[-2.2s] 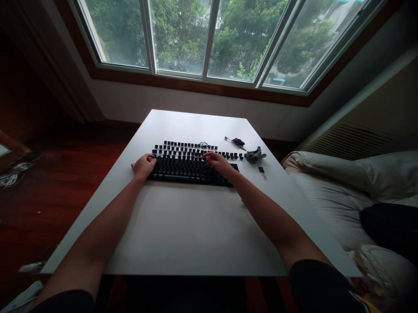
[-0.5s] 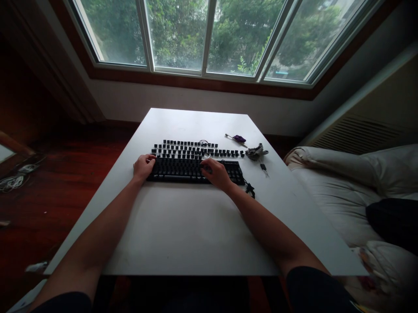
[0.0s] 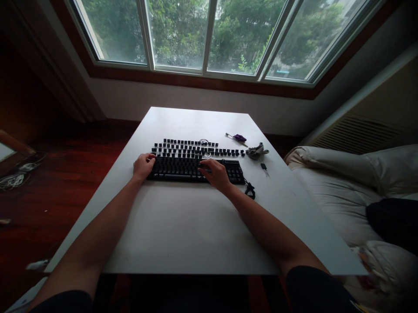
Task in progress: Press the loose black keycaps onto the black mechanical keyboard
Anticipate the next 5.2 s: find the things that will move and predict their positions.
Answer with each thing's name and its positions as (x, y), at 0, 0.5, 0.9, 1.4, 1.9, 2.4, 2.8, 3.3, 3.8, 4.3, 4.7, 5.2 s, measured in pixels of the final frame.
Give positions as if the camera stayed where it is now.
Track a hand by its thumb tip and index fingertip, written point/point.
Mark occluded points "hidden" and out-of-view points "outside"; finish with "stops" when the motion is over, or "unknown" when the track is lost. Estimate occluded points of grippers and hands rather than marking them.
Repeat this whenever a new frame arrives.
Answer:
right hand: (200, 169)/(200, 165) (202, 167)/(201, 162) (205, 164)/(202, 158) (203, 166)/(199, 161) (203, 166)/(199, 161) (201, 168)/(199, 166) (201, 171)/(198, 169) (202, 171)/(199, 170) (209, 169)/(200, 169) (206, 173)/(201, 174) (212, 170)/(205, 169) (203, 175)/(199, 171)

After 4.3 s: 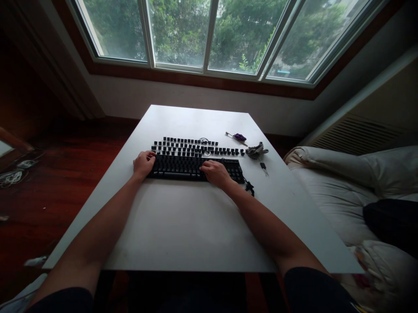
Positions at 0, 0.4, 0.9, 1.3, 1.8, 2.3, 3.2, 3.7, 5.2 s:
right hand: (206, 171)/(201, 173) (212, 168)/(205, 167) (203, 173)/(200, 170) (208, 170)/(204, 169) (207, 166)/(204, 166) (203, 154)/(199, 154) (200, 154)/(198, 153) (198, 164)/(196, 161) (197, 163)/(195, 158)

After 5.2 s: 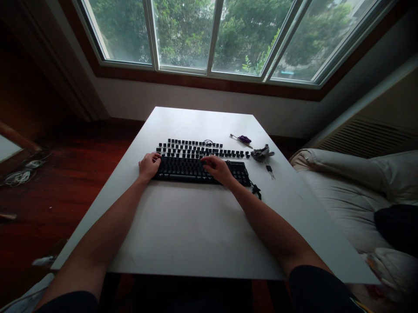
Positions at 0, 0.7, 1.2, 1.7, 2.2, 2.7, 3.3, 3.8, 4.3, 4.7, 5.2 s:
right hand: (204, 166)/(202, 161) (204, 167)/(203, 162) (205, 167)/(204, 162) (204, 167)/(203, 162) (205, 166)/(203, 162) (203, 171)/(201, 169) (203, 173)/(199, 167) (202, 175)/(198, 173) (208, 171)/(202, 170) (206, 174)/(200, 172) (206, 159)/(202, 158)

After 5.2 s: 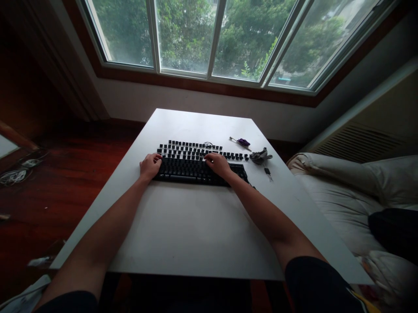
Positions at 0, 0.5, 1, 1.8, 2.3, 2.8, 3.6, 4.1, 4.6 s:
black keycap: hidden (202, 157) (202, 156) (201, 161) (198, 169) (198, 169) (198, 170) (198, 169) hidden
right hand: (208, 161)/(204, 159) (202, 159)/(202, 157) (202, 158)/(203, 156) (203, 164)/(200, 161) (199, 171)/(199, 169) (199, 172)/(198, 171) (199, 172)/(198, 171) (199, 168)/(201, 168) (197, 168)/(201, 161)

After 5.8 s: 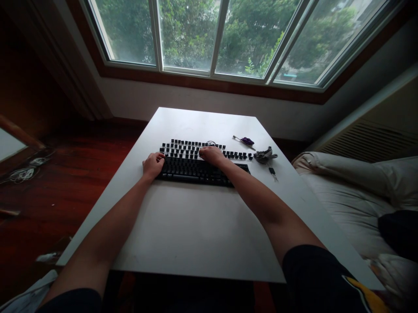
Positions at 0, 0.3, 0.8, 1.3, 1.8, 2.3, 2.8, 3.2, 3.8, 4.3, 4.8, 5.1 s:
black keycap: (200, 154) (197, 159) (195, 168) hidden hidden hidden hidden hidden hidden hidden hidden hidden
black keycap: hidden hidden hidden hidden hidden (196, 155) (196, 155) (196, 155) (191, 167) (190, 168) hidden hidden
right hand: (202, 157)/(201, 155) (199, 162)/(197, 161) (196, 170)/(196, 170) (192, 156)/(198, 162) (188, 159)/(196, 164) (199, 155)/(198, 154) (196, 157)/(196, 155) (195, 156)/(196, 156) (191, 169)/(192, 168) (192, 170)/(191, 169) (192, 172)/(188, 165) (186, 181)/(186, 165)

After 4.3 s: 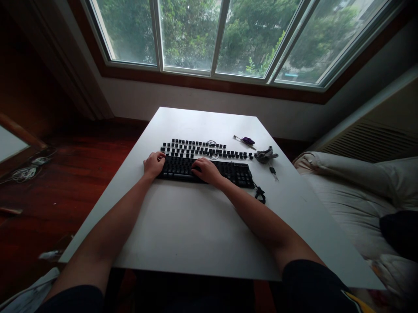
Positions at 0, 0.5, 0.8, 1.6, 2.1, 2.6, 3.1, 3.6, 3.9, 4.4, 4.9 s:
right hand: (193, 170)/(193, 169) (193, 172)/(189, 166) (187, 182)/(187, 165) (190, 177)/(190, 172) (191, 177)/(192, 169) (195, 182)/(195, 171) (200, 179)/(199, 165) (206, 181)/(203, 159) (218, 159)/(215, 159) (216, 160)/(214, 160) (194, 155)/(192, 154)

